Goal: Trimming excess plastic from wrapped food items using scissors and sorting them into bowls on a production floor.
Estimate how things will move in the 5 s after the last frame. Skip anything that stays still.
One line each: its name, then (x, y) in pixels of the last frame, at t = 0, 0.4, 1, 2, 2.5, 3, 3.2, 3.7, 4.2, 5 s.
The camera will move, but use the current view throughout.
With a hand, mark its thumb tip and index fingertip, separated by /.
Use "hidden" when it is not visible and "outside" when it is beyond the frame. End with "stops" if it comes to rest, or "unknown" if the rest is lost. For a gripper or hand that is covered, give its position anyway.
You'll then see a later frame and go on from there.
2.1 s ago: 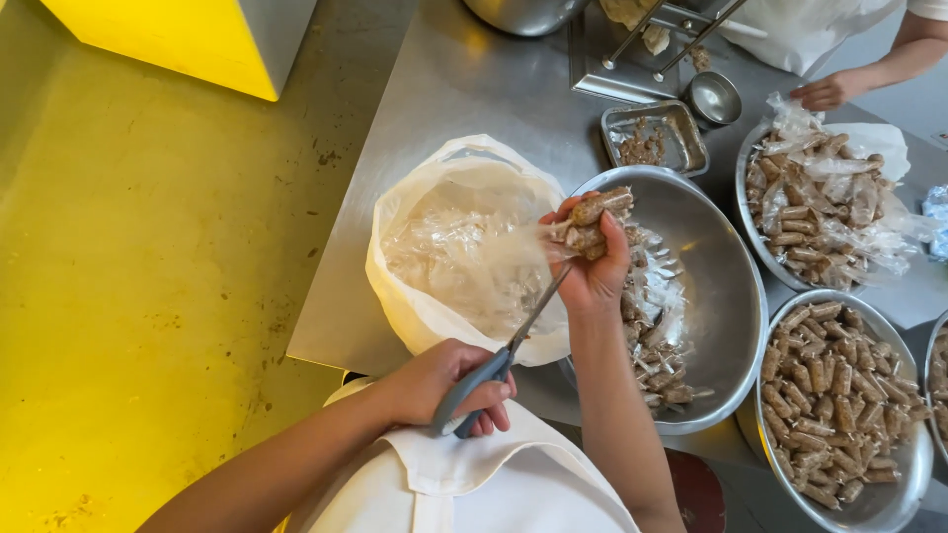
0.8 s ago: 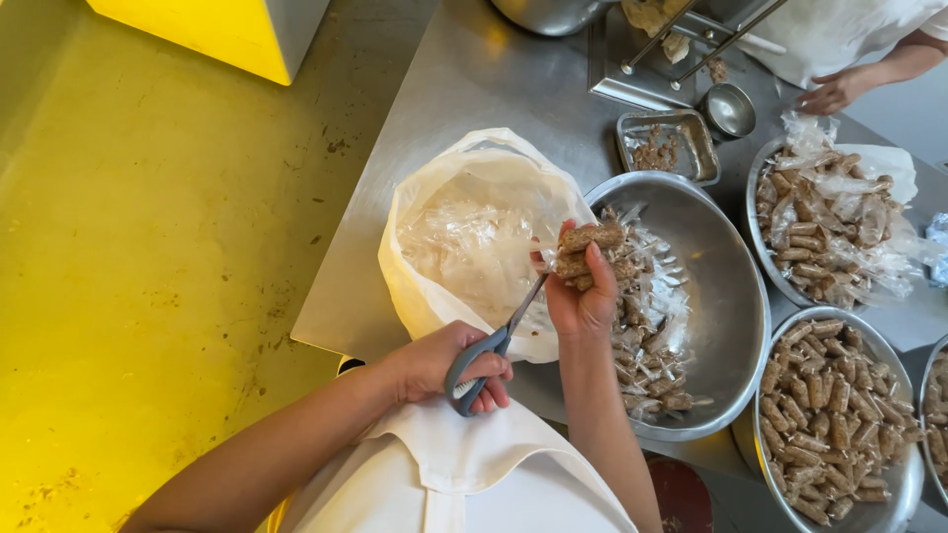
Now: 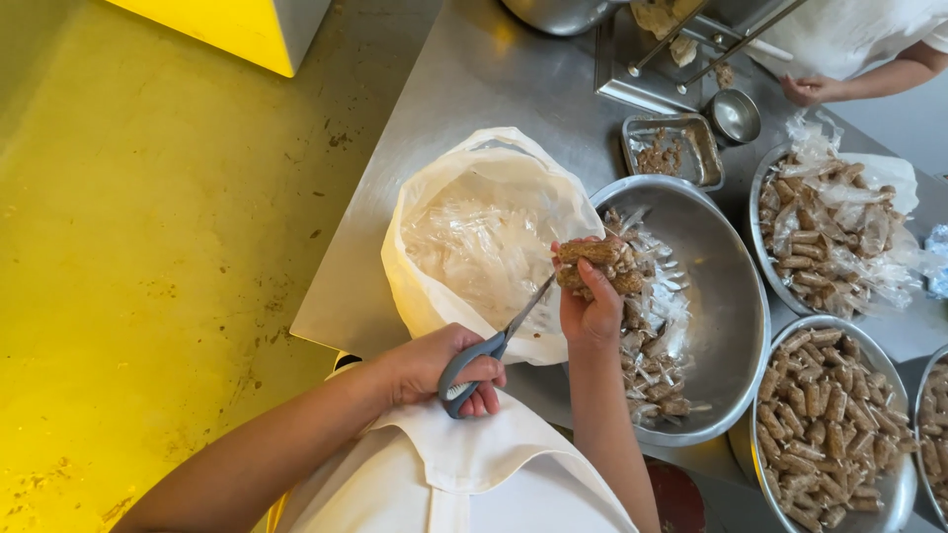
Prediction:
blue-grey handled scissors: (496, 343) (504, 338) (493, 339) (529, 301) (571, 328) (565, 337) (575, 335) (584, 334) (588, 331) (595, 317)
bunch of wrapped brown rolls: hidden hidden hidden hidden hidden hidden hidden (642, 276) (604, 237) (690, 322)
left hand: (502, 372)/(499, 386) (507, 358)/(508, 384) (500, 363)/(499, 382) (537, 327)/(533, 336) (583, 351)/(579, 355) (582, 359)/(577, 365) (590, 360)/(584, 364) (599, 360)/(595, 364) (603, 357)/(596, 359) (597, 352)/(578, 334)
right hand: (582, 258)/(603, 242) (591, 268)/(605, 247) (585, 265)/(592, 247) (841, 415)/(884, 445) (807, 398)/(832, 411) (641, 305)/(645, 271) (665, 306)/(663, 281) (637, 295)/(628, 276) (598, 247)/(602, 229) (662, 321)/(686, 289)

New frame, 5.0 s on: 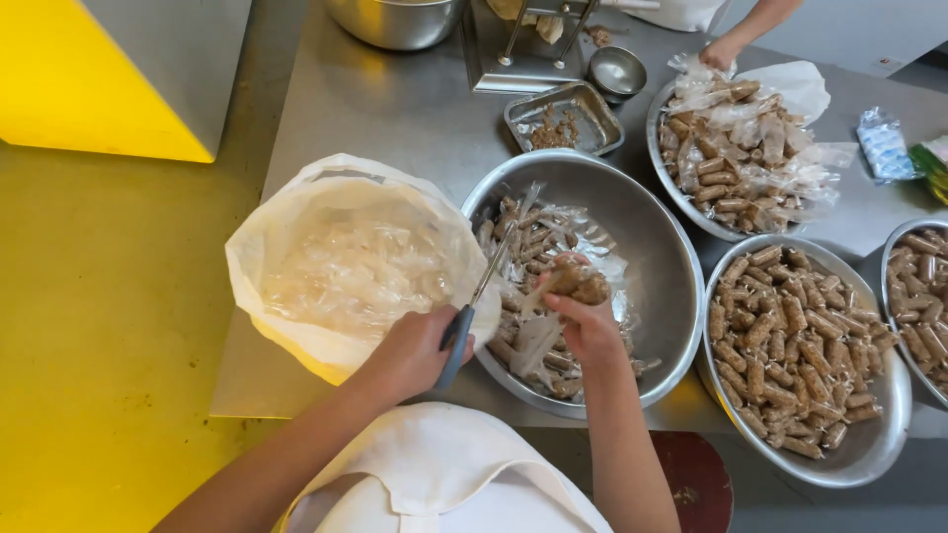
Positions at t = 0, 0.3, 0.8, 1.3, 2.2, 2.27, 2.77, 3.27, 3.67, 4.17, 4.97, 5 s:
blue-grey handled scissors: (468, 311) (444, 322) (379, 353) (369, 369) (351, 370) (353, 367) (353, 368) (348, 368) (344, 368) (345, 354) (338, 347) (337, 347)
bunch of wrapped brown rolls: (572, 287) (516, 289) (465, 266) (446, 255) (423, 278) (422, 276) (428, 278) (435, 305) (410, 286) (405, 290) (411, 281) (411, 281)
left hand: (475, 346)/(460, 333) (449, 341)/(442, 289) (372, 384)/(372, 333) (375, 410)/(371, 402) (360, 398)/(369, 409) (362, 401)/(370, 410) (362, 400)/(364, 418) unknown
right hand: (544, 294)/(560, 256) (500, 314)/(507, 264) (461, 262)/(453, 252) (453, 267)/(450, 239) (442, 272)/(418, 252) (442, 272)/(417, 253) (433, 267)/(427, 262) (435, 279)/(432, 290) (415, 266)/(409, 272) (411, 272)/(409, 275) (428, 269)/(410, 262) (428, 273)/(409, 262)

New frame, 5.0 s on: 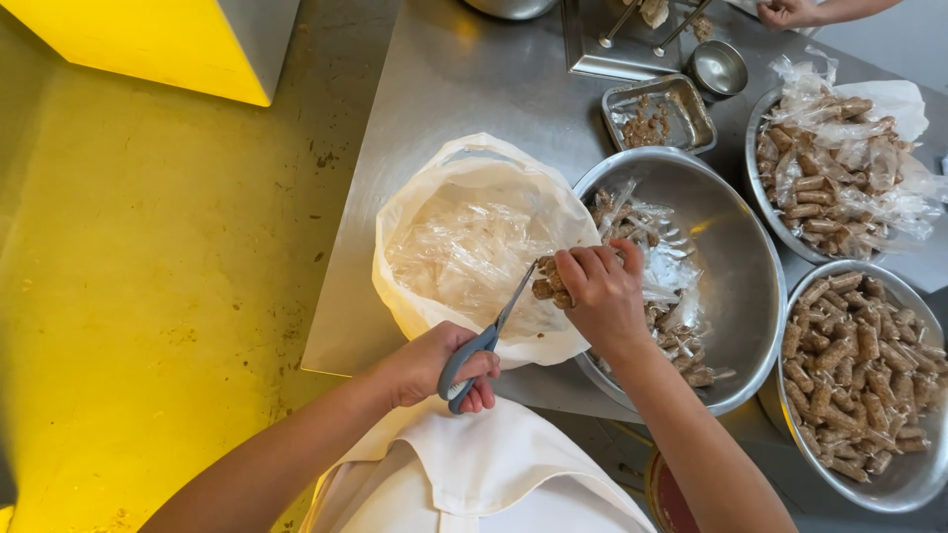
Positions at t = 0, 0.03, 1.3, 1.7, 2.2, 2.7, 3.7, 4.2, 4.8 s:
blue-grey handled scissors: (490, 336) (490, 336) (451, 354) (472, 342) (523, 369) (514, 356) (510, 354) (501, 350) (500, 351)
bunch of wrapped brown rolls: (557, 278) (557, 278) (540, 285) (594, 246) (607, 238) (597, 250) (594, 253) (590, 259) (621, 286)
left hand: (502, 366)/(498, 382) (501, 365)/(498, 381) (445, 393)/(436, 395) (480, 385)/(484, 389) (532, 402)/(534, 417) (528, 387)/(529, 403) (520, 383)/(524, 393) (514, 375)/(517, 386) (510, 379)/(509, 395)
right hand: (574, 268)/(562, 260) (573, 272)/(560, 259) (538, 307)/(541, 286) (568, 253)/(581, 243) (603, 224)/(597, 214) (594, 236)/(592, 224) (593, 244)/(591, 241) (589, 245)/(584, 245) (613, 275)/(623, 271)

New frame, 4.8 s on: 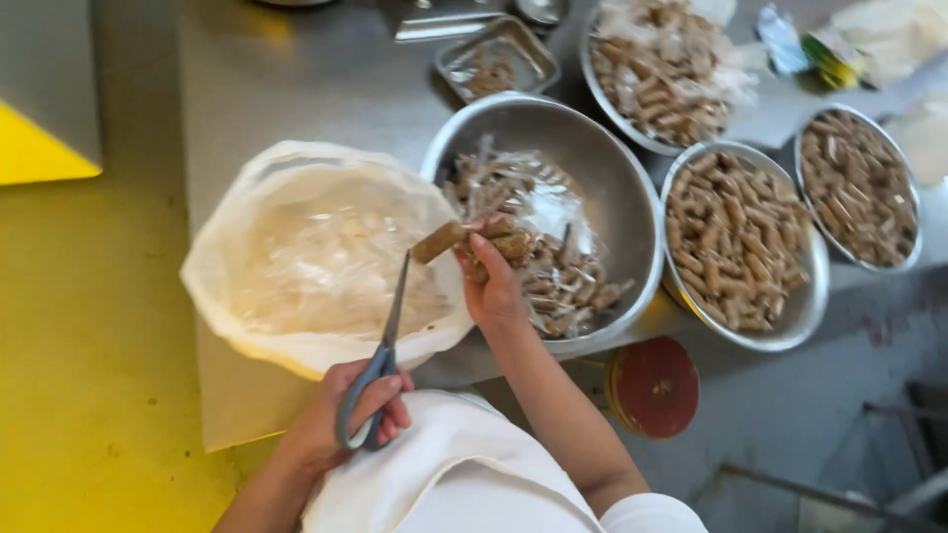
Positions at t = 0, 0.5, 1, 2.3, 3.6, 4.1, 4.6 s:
blue-grey handled scissors: (384, 352) (379, 350) (388, 301) (601, 243) (443, 314) (478, 311) (467, 317)
bunch of wrapped brown rolls: (481, 244) (462, 239) hidden hidden hidden hidden hidden
bunch of wrapped brown rolls: hidden hidden hidden hidden (545, 174) (519, 239) (503, 208)
left hand: (401, 376)/(409, 390) (398, 367)/(406, 382) (409, 320)/(416, 329) (607, 280)/(600, 274) (472, 331)/(463, 321) (504, 335)/(492, 318) (492, 337)/(477, 323)
right hand: (470, 236)/(479, 229) (458, 232)/(452, 213) (709, 222)/(744, 217) (470, 200)/(486, 181) (534, 191)/(530, 164) (518, 252)/(514, 239) (504, 227)/(502, 213)

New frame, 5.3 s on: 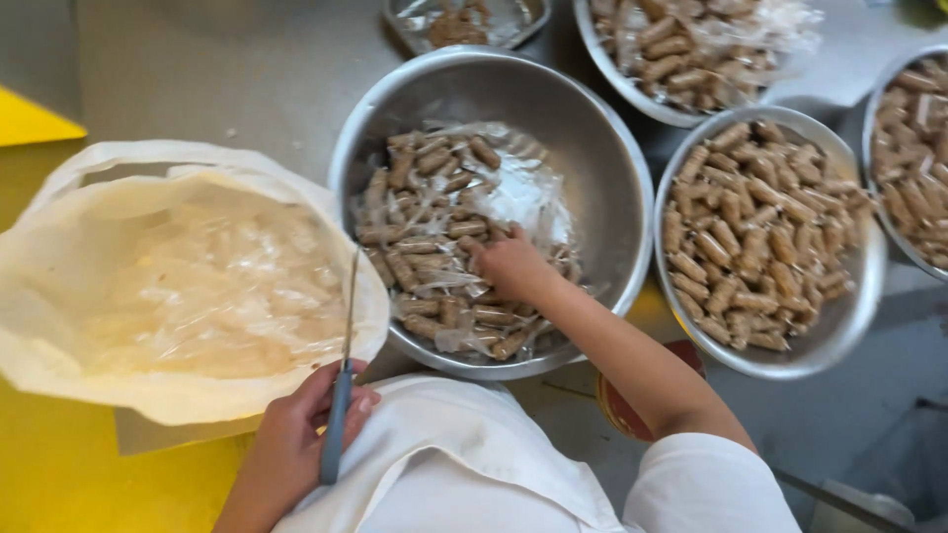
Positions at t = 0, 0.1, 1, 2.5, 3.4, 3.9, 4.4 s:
blue-grey handled scissors: (344, 373) (338, 375) (258, 408) (207, 429) (211, 426) (91, 478) (179, 463)
bunch of wrapped brown rolls: (481, 255) (485, 258) (352, 283) (303, 285) (306, 307) (203, 284) (282, 237)
left hand: (369, 406)/(365, 374) (365, 415)/(361, 379) (261, 464)/(249, 442) (207, 477)/(209, 466) (215, 470)/(210, 460) outside/(143, 513) (188, 510)/(227, 507)
right hand: (498, 277)/(474, 251) (500, 277)/(474, 252) (345, 337)/(355, 278) (303, 330)/(308, 276) (330, 329)/(320, 298) (213, 324)/(206, 304) (273, 220)/(272, 206)

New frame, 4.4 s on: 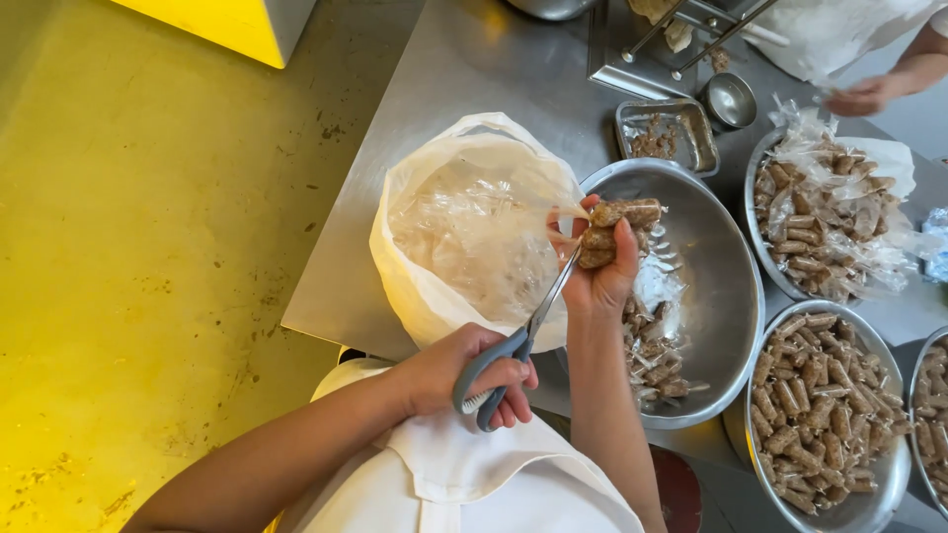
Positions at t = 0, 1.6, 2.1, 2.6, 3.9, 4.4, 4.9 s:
blue-grey handled scissors: (523, 339) (500, 334) (465, 313) hidden (508, 291) (529, 290) (532, 296)
bunch of wrapped brown rolls: (612, 231) (584, 256) (635, 278) hidden hidden hidden hidden
bunch of wrapped brown rolls: hidden hidden hidden hidden (620, 283) (682, 264) (625, 281)
left hand: (533, 372)/(531, 387) (506, 366)/(503, 374) (475, 337)/(473, 349) unknown
right hand: (623, 218)/(614, 209) (591, 248)/(589, 241) (636, 275)/(639, 269) (865, 386)/(915, 421) (614, 304)/(621, 278) (664, 263)/(687, 253) (623, 292)/(626, 269)

